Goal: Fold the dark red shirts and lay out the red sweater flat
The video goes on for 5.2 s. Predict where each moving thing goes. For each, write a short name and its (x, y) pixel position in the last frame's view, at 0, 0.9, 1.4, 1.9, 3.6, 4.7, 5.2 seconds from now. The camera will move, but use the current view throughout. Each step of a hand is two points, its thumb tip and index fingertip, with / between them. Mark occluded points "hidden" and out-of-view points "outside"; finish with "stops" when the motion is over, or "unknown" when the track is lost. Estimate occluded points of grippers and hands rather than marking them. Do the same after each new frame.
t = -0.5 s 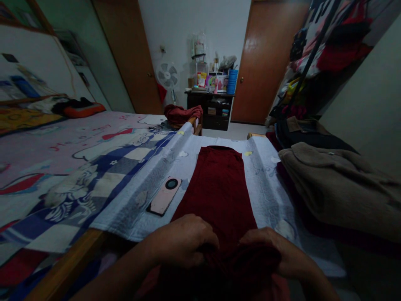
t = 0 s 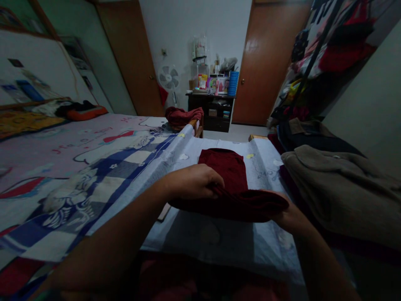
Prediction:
dark red button-up shirt: (227, 191) (222, 175) (223, 167) (223, 171) (222, 171) (221, 168) (221, 168)
left hand: (213, 196)/(222, 195) (217, 156)/(220, 157) (217, 147)/(220, 148) (220, 151)/(221, 151) (218, 152)/(219, 153) (221, 160)/(218, 154) (219, 161)/(216, 153)
right hand: (257, 210)/(250, 197) (238, 161)/(235, 158) (237, 151)/(235, 149) unknown

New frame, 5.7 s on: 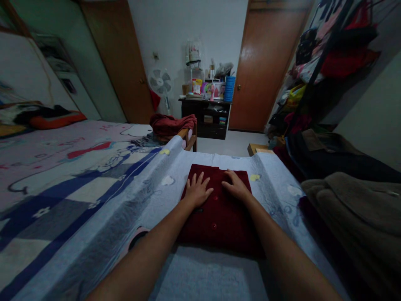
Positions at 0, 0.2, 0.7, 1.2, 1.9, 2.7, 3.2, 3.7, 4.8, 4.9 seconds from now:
dark red button-up shirt: (219, 211) (219, 211) (219, 211) (219, 211) (219, 211) (219, 210) (218, 209) (224, 166) (227, 252) (224, 260)
left hand: (213, 190)/(209, 180) (215, 206)/(212, 194) (215, 216)/(211, 202) (218, 230)/(213, 210) (195, 206)/(192, 191) (203, 181)/(201, 183) (202, 183)/(202, 179) (206, 149)/(203, 137) (191, 257)/(194, 232) (185, 286)/(187, 256)
right hand: (223, 184)/(223, 174) (223, 199)/(222, 188) (223, 214)/(224, 202) (226, 222)/(230, 207) (246, 204)/(256, 194) (239, 189)/(238, 189) (236, 188)/(236, 186) (245, 159)/(245, 152) (270, 257)/(264, 233) (275, 278)/(269, 243)

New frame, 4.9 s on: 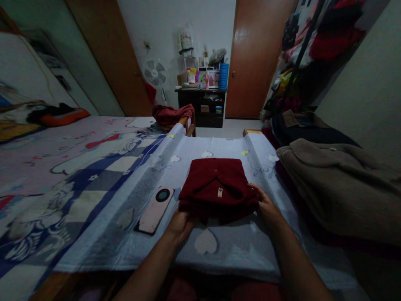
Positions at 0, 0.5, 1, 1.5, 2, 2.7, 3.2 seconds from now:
left hand: (196, 206)/(195, 194) (191, 215)/(191, 212) (190, 235)/(183, 211) (213, 220)/(221, 210) (217, 228)/(222, 215) (197, 211)/(198, 199) (205, 216)/(210, 210)
right hand: (249, 199)/(248, 185) (249, 206)/(252, 197) (235, 225)/(229, 208) (231, 220)/(223, 208) (236, 218)/(231, 205) (242, 207)/(235, 199) (241, 211)/(233, 200)

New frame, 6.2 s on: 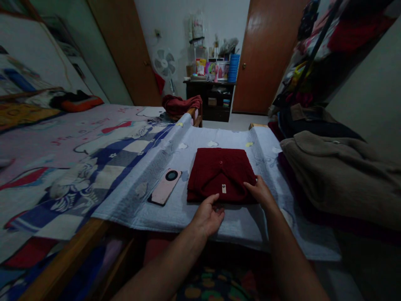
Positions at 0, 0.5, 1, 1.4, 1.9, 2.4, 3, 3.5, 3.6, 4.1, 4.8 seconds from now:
dark red button-up shirt: (222, 174) (222, 174) (222, 175) (216, 185) (213, 187) (214, 188) (221, 186) (216, 185) stops
left hand: (218, 196)/(218, 196) (220, 191)/(221, 190) (217, 189)/(216, 189) (201, 194)/(202, 193) (199, 198)/(198, 196) (200, 199)/(192, 193) (193, 176)/(191, 167) (199, 157)/(205, 152) (200, 156)/(205, 153) (200, 158)/(202, 156) (201, 155)/(200, 154)
right hand: (244, 182)/(250, 176) (244, 182)/(250, 175) (246, 184)/(252, 172) (241, 192)/(245, 182) (225, 155)/(228, 155) (222, 160)/(222, 157) (240, 167)/(240, 163) (243, 187)/(250, 179) (241, 193)/(251, 182) (222, 186)/(223, 173) (219, 189)/(220, 176)

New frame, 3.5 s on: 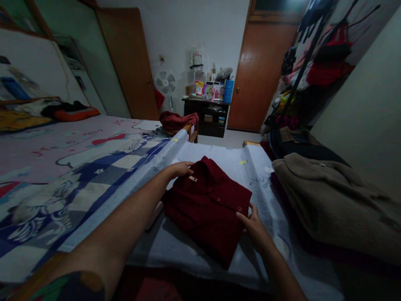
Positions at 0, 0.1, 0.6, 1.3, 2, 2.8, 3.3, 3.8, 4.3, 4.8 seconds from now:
left hand: (193, 175)/(199, 170) (193, 174)/(199, 171) (194, 176)/(195, 173) (195, 173)/(194, 172) (198, 189)/(200, 185) (209, 216)/(209, 201) (200, 202)/(201, 193) (200, 199)/(199, 189) (198, 212)/(203, 207) (192, 211)/(193, 200)
right hand: (237, 211)/(245, 201) (235, 217)/(245, 204) (215, 209)/(217, 194) (212, 212)/(213, 197) (219, 194)/(217, 187) (208, 193)/(209, 183) (208, 193)/(209, 183) unknown

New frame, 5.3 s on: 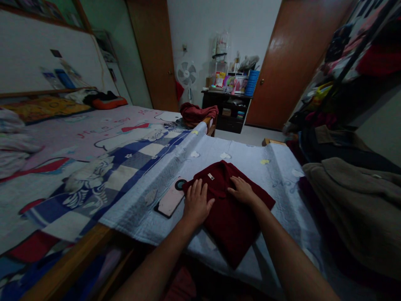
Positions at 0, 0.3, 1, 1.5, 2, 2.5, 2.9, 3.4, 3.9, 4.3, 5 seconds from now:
left hand: (211, 198)/(207, 184) (216, 201)/(210, 185) (218, 205)/(215, 187) (208, 204)/(203, 187) (205, 206)/(202, 199) (215, 214)/(208, 194) (215, 212)/(213, 202) (213, 194)/(217, 190) (214, 181)/(216, 176) (207, 208)/(209, 192) (221, 205)/(225, 188)
right hand: (228, 187)/(229, 179) (223, 177)/(224, 167) (218, 182)/(222, 170) (228, 175)/(228, 169) (244, 179)/(247, 181) (244, 182)/(244, 182) (244, 182)/(241, 181) (250, 183)/(247, 177) (260, 195)/(259, 190) (259, 210)/(261, 200) (248, 196)/(250, 185)

